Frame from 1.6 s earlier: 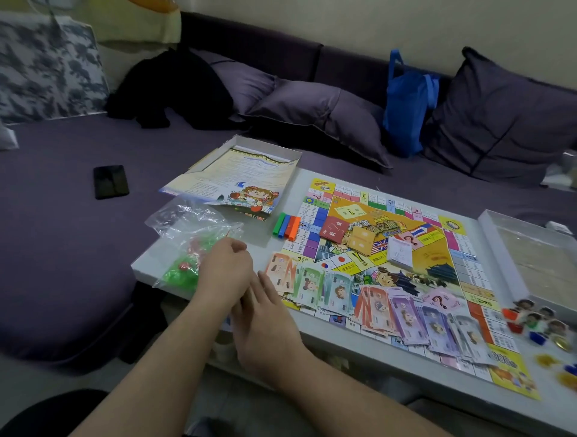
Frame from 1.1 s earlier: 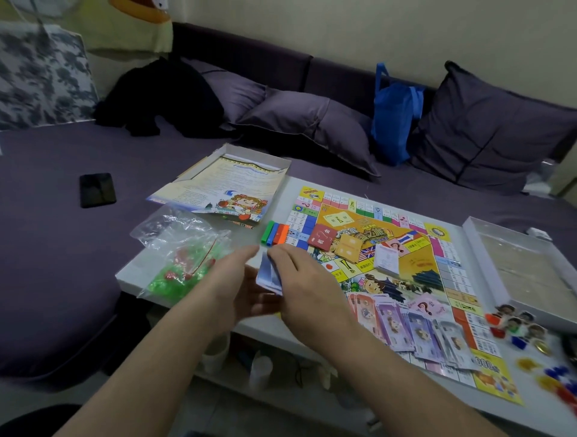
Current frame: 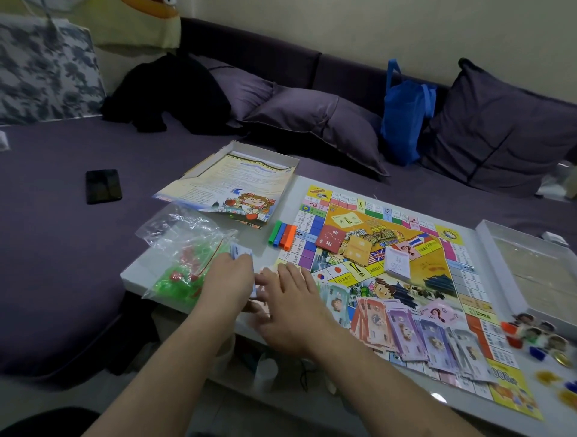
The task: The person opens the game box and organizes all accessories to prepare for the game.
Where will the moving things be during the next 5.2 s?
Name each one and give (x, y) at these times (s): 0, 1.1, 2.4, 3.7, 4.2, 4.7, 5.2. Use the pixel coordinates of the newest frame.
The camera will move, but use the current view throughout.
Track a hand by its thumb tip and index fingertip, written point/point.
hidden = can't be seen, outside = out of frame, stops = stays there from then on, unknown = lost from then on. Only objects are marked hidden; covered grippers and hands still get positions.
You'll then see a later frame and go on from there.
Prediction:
stack of play money with blue top note: (245, 268) (298, 283) (324, 312) (264, 273) (315, 293) (337, 294) (323, 295)
orange play money stack: (272, 269) (320, 298) hidden hidden hidden hidden hidden
green play money stack: (303, 291) (303, 291) (303, 291) (299, 318) (333, 284) (358, 294) hidden
left hand: (243, 260)/(249, 261) (305, 272)/(309, 270) (337, 310)/(334, 305) (265, 265)/(273, 263) (318, 288)/(321, 283) (333, 293)/(342, 279) (340, 290)/(336, 284)
right hand: (248, 311)/(261, 265) (327, 300)/(316, 248) (316, 344)/(318, 263) (305, 336)/(293, 288) (329, 324)/(324, 269) (344, 297)/(342, 287) (331, 308)/(327, 284)

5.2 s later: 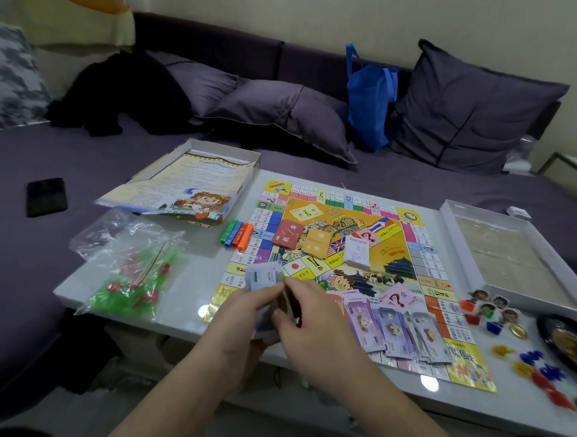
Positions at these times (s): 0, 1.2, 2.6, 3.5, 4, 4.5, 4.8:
stack of play money with blue top note: (265, 293) (247, 307) (287, 316) (308, 328) (281, 323) stops
teal play money stack: hidden (285, 306) (307, 324) hidden hidden hidden hidden
red play money stack: (336, 304) hidden hidden hidden (328, 318) (308, 356) (319, 351)
left hand: (283, 286)/(280, 280) (250, 293)/(257, 297) (289, 301)/(300, 293) (313, 310)/(312, 300) (278, 317)/(286, 305) (274, 314)/(284, 311) (274, 309)/(279, 302)
right hand: (271, 305)/(269, 280) (267, 328)/(289, 268) (297, 338)/(302, 308) (301, 359)/(299, 285) (312, 338)/(331, 269) (321, 377)/(297, 306) (322, 370)/(298, 325)

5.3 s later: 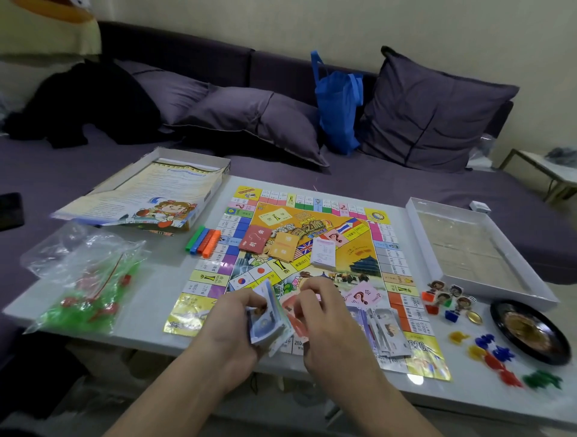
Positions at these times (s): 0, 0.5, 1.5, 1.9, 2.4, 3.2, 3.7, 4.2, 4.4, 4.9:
stack of play money with blue top note: (268, 317) (286, 320) (294, 327) (276, 317) (273, 318) (300, 321) (304, 312) (318, 322) (319, 327) (299, 315)
left hand: (268, 306)/(279, 303) (287, 314)/(297, 308) (298, 320)/(301, 311) (276, 320)/(276, 314) (277, 320)/(275, 317) (297, 311)/(319, 306) (303, 305)/(319, 301) (323, 319)/(318, 303) (325, 324)/(325, 309) (304, 311)/(300, 311)
right hand: (300, 354)/(294, 311) (296, 352)/(281, 291) (288, 362)/(290, 271) (299, 323)/(315, 272) (314, 371)/(295, 307) (323, 343)/(319, 301) (318, 356)/(326, 270) (318, 357)/(323, 262) (317, 357)/(316, 276) (329, 339)/(347, 282)

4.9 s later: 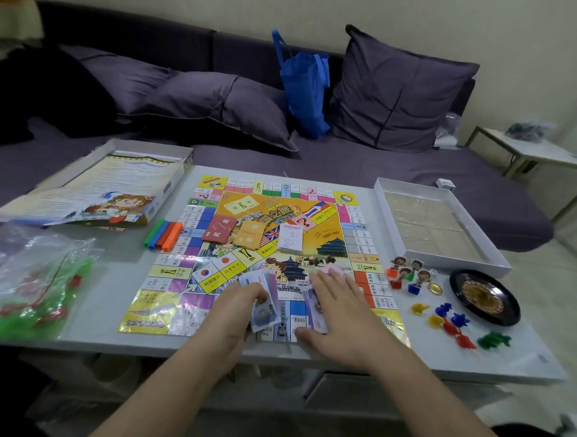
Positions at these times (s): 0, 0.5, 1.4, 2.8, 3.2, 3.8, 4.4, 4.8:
stack of play money with blue top note: (262, 301) (260, 299) (297, 307) (286, 306) (294, 307) (295, 305) (302, 304) (306, 310)
blue-violet play money stack: (316, 309) (302, 347) (319, 297) hidden hidden hidden hidden hidden
grey play money stack: (353, 309) (353, 309) hidden (316, 352) (331, 305) (320, 299) hidden hidden
left hand: (267, 297)/(264, 298) (263, 298)/(266, 300) (301, 296)/(319, 291) (292, 304)/(299, 305) (300, 300)/(311, 297) (301, 300)/(317, 299) (317, 310)/(310, 299) (334, 322)/(326, 312)
right hand: (292, 322)/(310, 265) (330, 371)/(291, 308) (311, 321)/(312, 300) (334, 369)/(303, 311) (329, 320)/(332, 285) (318, 331)/(323, 267) (309, 349)/(321, 253) (298, 344)/(309, 267)

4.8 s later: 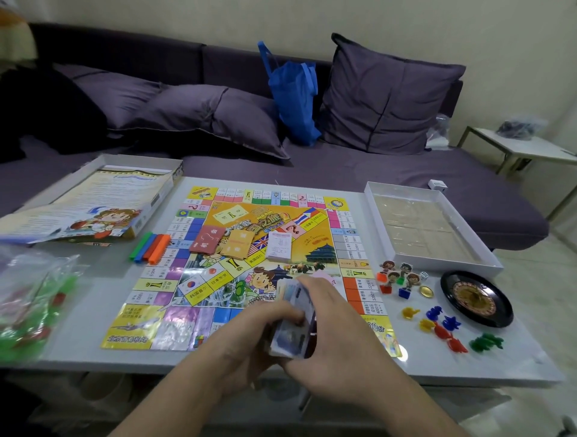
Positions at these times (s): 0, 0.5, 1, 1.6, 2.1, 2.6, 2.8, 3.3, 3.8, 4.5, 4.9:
stack of play money with blue top note: (293, 319) (286, 317) (286, 312) (286, 314) (283, 306) (242, 259) (214, 266) (183, 277) (191, 277) stops
red card deck: (207, 239) (207, 239) (207, 239) (207, 239) (207, 239) (207, 239) (207, 239) (205, 235) (202, 238) (223, 221) (244, 236)
left hand: (314, 332)/(309, 321) (302, 311)/(313, 316) (302, 297)/(313, 304) (304, 296)/(318, 321) (300, 288)/(310, 313) (237, 228)/(245, 265) (191, 232)/(197, 240) (182, 220)/(189, 223) (175, 214)/(180, 215) (188, 198)/(189, 205) (246, 231)/(254, 239)
right hand: (279, 355)/(290, 276) (270, 354)/(281, 274) (267, 359)/(281, 272) (268, 359)/(280, 271) (264, 345)/(293, 281) (218, 286)/(246, 259) (194, 283)/(220, 262) (163, 291)/(187, 260) (195, 245)/(209, 227) (210, 214)/(217, 203) (229, 253)/(231, 213)

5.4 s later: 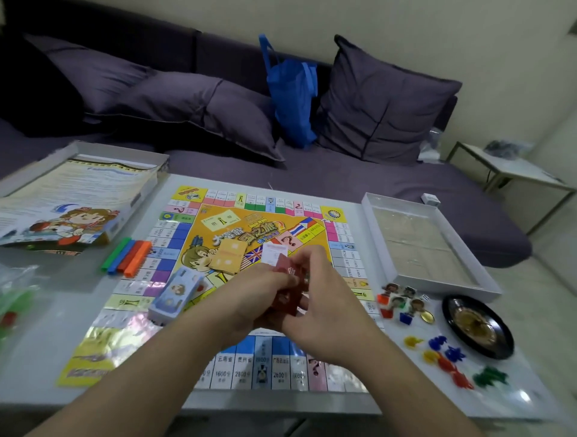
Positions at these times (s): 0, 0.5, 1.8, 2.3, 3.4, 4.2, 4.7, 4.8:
red card deck: (289, 284) (317, 305) (298, 307) stops
orange-yellow card deck: (228, 255) (228, 255) (225, 255) (229, 257) (215, 254) (220, 217) stops
left hand: (294, 281)/(304, 285) (274, 274)/(280, 280) (193, 242)/(209, 233) (190, 239)/(196, 230) (216, 242)/(220, 247) (180, 219)/(187, 223) (220, 232)/(229, 232) (223, 234)/(231, 234)
right hand: (269, 320)/(287, 262) (303, 322)/(319, 296) (223, 259)/(234, 225) (227, 267)/(231, 238) (202, 266)/(208, 238) (252, 221)/(247, 206) (270, 285)/(272, 238) (270, 286)/(275, 241)

